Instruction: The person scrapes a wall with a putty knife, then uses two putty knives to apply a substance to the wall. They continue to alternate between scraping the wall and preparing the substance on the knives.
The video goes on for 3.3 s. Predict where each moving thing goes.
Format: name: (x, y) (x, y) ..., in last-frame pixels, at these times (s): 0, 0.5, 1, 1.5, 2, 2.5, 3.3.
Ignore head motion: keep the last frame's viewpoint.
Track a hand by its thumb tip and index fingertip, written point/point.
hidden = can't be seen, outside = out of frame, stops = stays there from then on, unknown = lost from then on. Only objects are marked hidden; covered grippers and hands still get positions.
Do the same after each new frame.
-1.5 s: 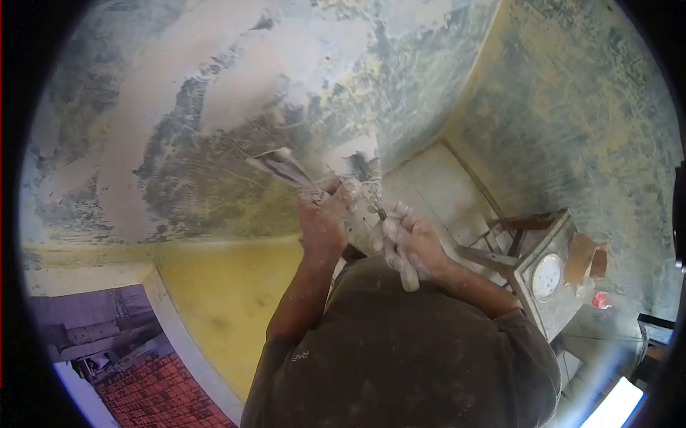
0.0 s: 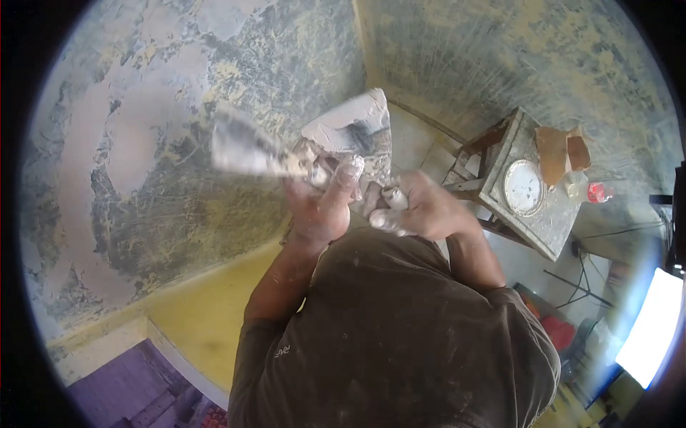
narrow metal putty knife: (263, 154) (244, 151) (255, 159) (242, 188) (252, 156) (269, 146) (237, 155)
wide plaster-coated putty knife: (364, 148) (330, 141) (315, 132) (272, 163) (303, 140) (294, 134) (330, 106)
left hand: (350, 169)/(322, 134) (322, 161)/(319, 143) (260, 180)/(277, 177) (254, 210)/(270, 215) (252, 177)/(268, 171) (272, 174)/(275, 160) (243, 176)/(250, 174)
right hand: (368, 219)/(373, 213) (361, 147)/(339, 188) (315, 169)/(310, 121) (304, 172)/(273, 172) (322, 146)/(307, 149) (310, 150)/(290, 140) (341, 123)/(334, 120)

